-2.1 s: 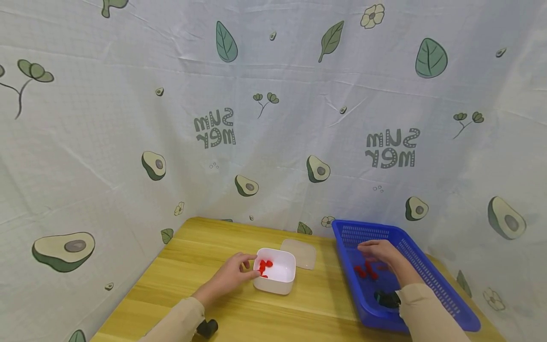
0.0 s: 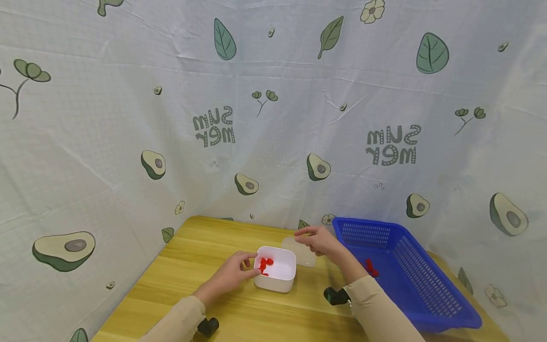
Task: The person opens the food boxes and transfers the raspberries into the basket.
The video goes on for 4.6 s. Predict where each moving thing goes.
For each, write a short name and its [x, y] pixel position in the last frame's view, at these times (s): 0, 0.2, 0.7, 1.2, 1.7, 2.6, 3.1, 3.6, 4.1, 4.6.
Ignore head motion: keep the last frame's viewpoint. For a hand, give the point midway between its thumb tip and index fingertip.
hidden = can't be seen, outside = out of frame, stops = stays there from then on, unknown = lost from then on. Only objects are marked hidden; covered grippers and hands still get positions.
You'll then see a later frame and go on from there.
right hand: [305, 239] [300, 243] [290, 252] [283, 259] [276, 267] [276, 281] [273, 278] [271, 276] [274, 274] [280, 262]

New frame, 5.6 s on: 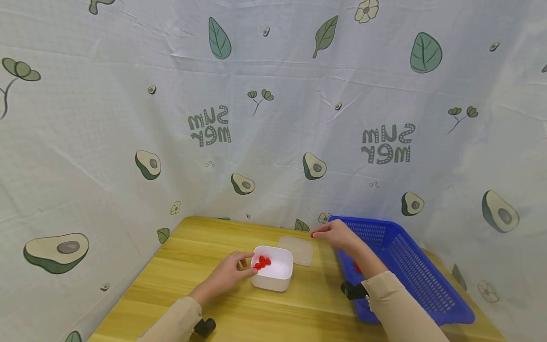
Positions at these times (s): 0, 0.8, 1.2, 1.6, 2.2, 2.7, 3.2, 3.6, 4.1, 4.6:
red raspberry: [313, 235] [350, 243] [357, 251] [352, 260] stops
right hand: [323, 238] [362, 247] [369, 255] [367, 252] [338, 238] [314, 241] [293, 251] [281, 257] [272, 263] [268, 272]

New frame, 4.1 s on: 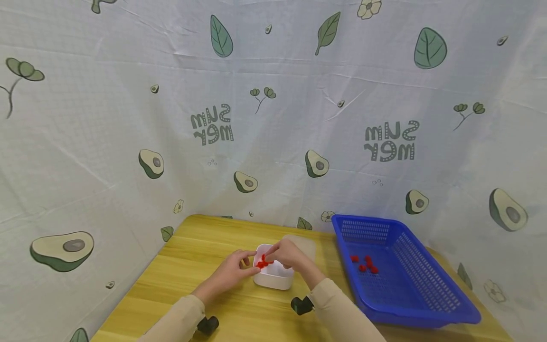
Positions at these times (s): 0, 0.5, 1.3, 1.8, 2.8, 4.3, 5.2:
red raspberry: hidden hidden hidden hidden [269, 260] [317, 231] [351, 235]
right hand: [275, 261] [271, 270] [268, 271] [269, 271] [275, 262] [329, 235] [366, 240]

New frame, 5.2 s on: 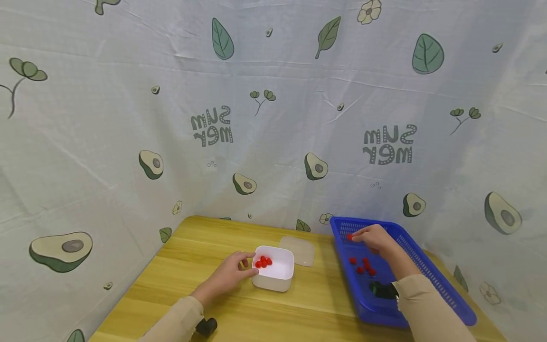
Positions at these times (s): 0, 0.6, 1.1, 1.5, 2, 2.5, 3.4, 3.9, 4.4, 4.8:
red raspberry: [350, 237] [362, 245] [357, 274] stops
right hand: [364, 241] [377, 251] [375, 252] [358, 239] [331, 231] [308, 234] [281, 254] [276, 264] stops

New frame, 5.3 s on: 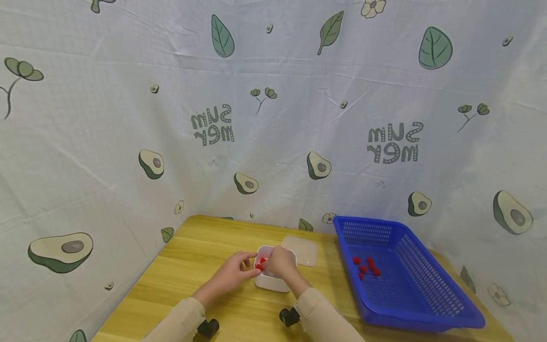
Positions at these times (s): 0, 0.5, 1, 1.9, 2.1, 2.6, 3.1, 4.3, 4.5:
red raspberry: hidden hidden hidden [275, 253] [282, 247] [308, 236] [335, 232] [369, 253] [369, 256]
right hand: [276, 268] [274, 269] [274, 271] [285, 255] [292, 251] [317, 239] [346, 234] [388, 255] [390, 257]

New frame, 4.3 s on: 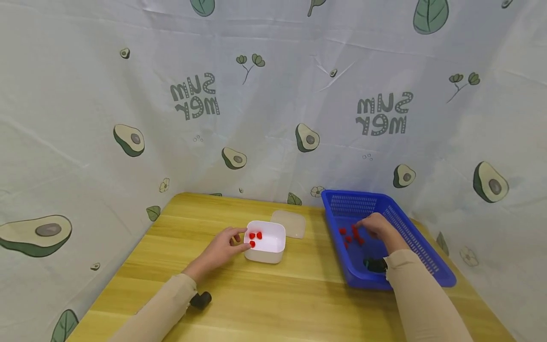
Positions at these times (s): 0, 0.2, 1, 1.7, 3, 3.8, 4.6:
right hand: [373, 228] [375, 230] [351, 212] [313, 206] [263, 235] [261, 247] [262, 244]

